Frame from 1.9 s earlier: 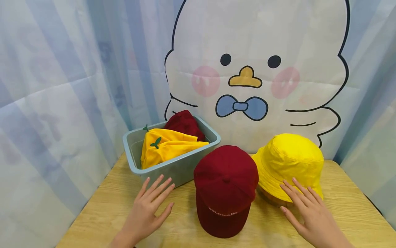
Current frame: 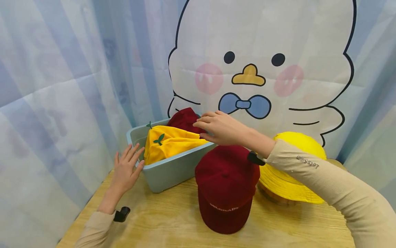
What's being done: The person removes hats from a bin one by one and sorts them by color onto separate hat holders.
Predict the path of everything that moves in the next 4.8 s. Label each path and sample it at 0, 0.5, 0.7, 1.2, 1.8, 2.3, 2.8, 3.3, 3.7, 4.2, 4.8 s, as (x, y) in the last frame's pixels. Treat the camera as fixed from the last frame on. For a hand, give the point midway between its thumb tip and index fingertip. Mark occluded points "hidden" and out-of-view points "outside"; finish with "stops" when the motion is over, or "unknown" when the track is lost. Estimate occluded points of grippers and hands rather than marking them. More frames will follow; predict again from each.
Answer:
yellow bucket hat with green sprout: (173, 149) (173, 149) (173, 149) (173, 149) (173, 149) (173, 149) (169, 154) (169, 154) (172, 148) (177, 143) (179, 138)
right hand: (199, 131) (173, 128) (165, 130) (161, 137) (159, 145) (161, 147) (163, 149) (163, 145) (168, 137) (177, 123) (179, 112)

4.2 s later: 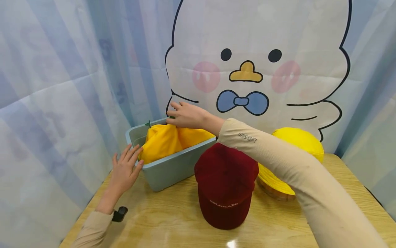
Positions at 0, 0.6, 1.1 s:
yellow bucket hat with green sprout: (174, 141) (176, 135) (184, 126)
right hand: (175, 121) (177, 111) (189, 95)

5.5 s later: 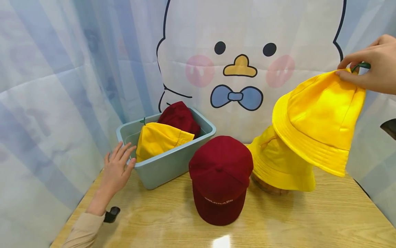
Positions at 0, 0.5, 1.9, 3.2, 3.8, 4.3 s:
yellow bucket hat with green sprout: (322, 121) (310, 127) (319, 131) (288, 155) stops
right hand: (340, 71) (323, 81) (328, 88) (291, 123) (285, 121) (293, 118)

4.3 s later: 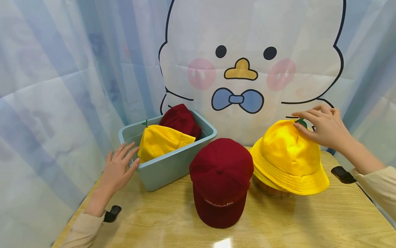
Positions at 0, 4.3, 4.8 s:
left hand: (143, 153) (263, 176) (263, 176)

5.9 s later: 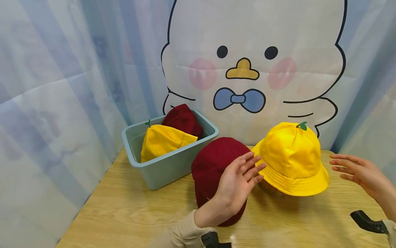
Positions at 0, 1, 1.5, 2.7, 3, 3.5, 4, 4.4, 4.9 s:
yellow bucket hat with green sprout: (164, 143) (164, 143) (164, 143) (164, 143) (164, 143) (164, 143) (164, 143) (157, 145) (156, 146)
left hand: (250, 154) (137, 158) (141, 158) (145, 162) stops
right hand: (332, 158) (275, 132) (243, 119) (157, 117) (152, 120) (151, 128) (156, 131) (154, 131) (150, 133)

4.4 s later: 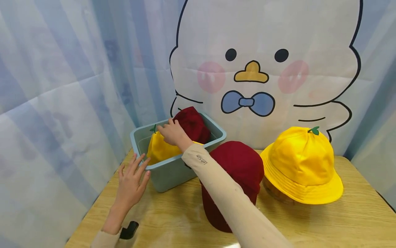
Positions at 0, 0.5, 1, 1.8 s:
yellow bucket hat with green sprout: (166, 148) (164, 149) (168, 138) (201, 118)
right hand: (162, 134) (157, 135) (168, 115) (191, 91)

